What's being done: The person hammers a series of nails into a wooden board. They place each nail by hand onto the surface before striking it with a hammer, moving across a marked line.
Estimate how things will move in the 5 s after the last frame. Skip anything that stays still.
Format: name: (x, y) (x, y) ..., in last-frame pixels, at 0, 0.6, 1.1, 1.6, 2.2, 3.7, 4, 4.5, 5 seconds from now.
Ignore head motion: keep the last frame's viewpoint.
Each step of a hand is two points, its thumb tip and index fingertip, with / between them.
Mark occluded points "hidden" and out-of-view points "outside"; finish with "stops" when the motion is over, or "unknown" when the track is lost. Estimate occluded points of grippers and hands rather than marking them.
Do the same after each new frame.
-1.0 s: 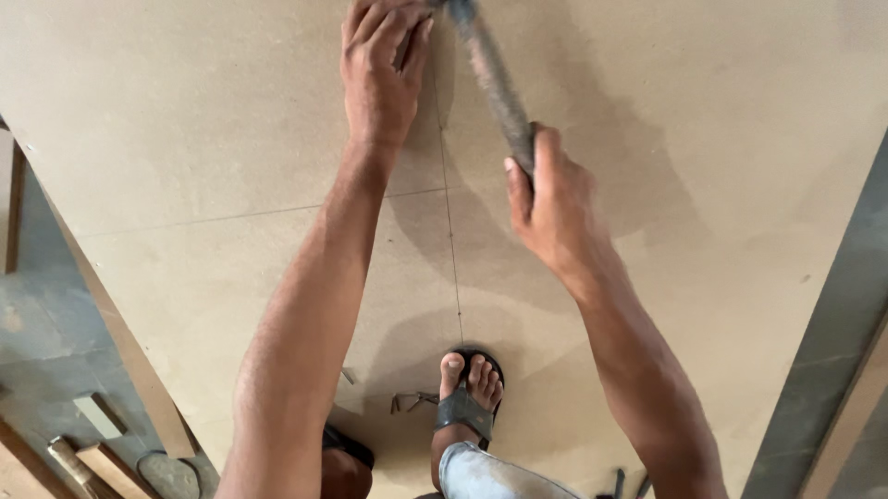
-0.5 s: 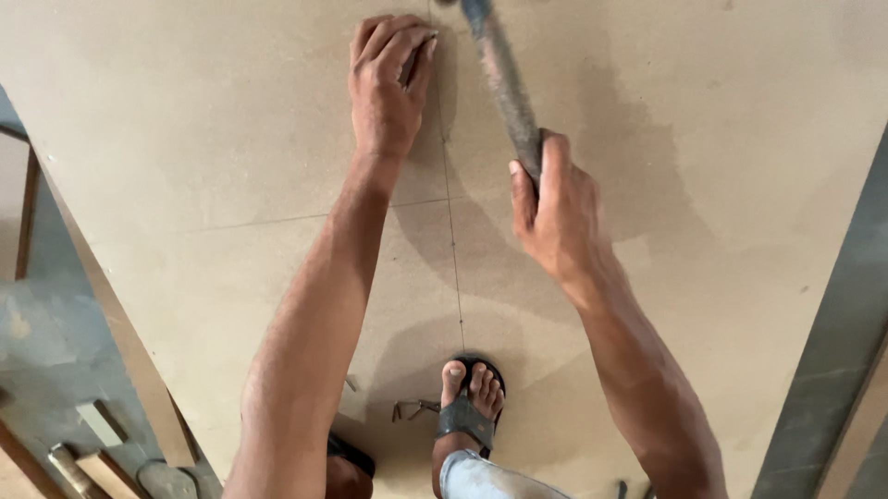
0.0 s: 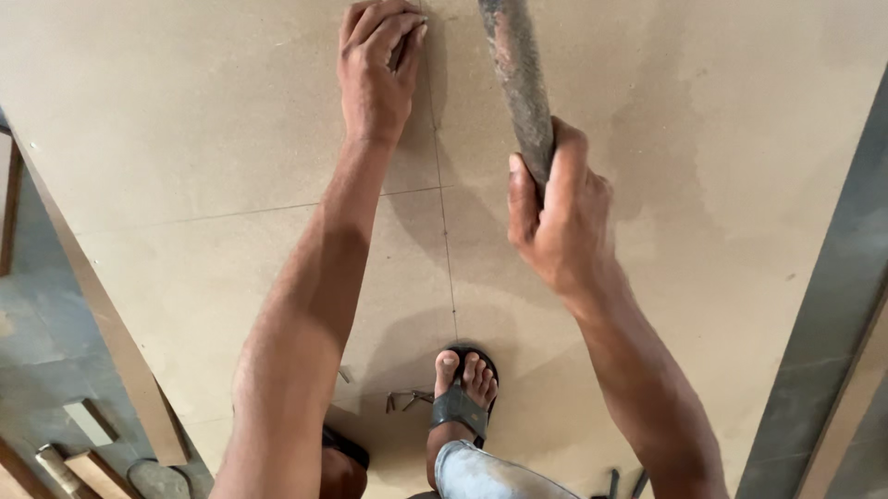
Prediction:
hammer with a dark metal head: (524, 91) (506, 98) (510, 90) (502, 76) (489, 63) (504, 56) (502, 60) (484, 82) (510, 66)
left hand: (418, 28)/(416, 23) (413, 25)/(408, 17) (413, 21)/(409, 13) (407, 54)/(405, 29) (403, 117)/(407, 74) (404, 109)/(406, 71) stops
right hand: (518, 163)/(543, 134) (501, 156)/(522, 127) (498, 149)/(520, 124) (493, 132)/(516, 110) (495, 103)/(516, 89) (502, 120)/(524, 101) (498, 117)/(518, 96) (494, 114)/(517, 85) (498, 121)/(521, 99)

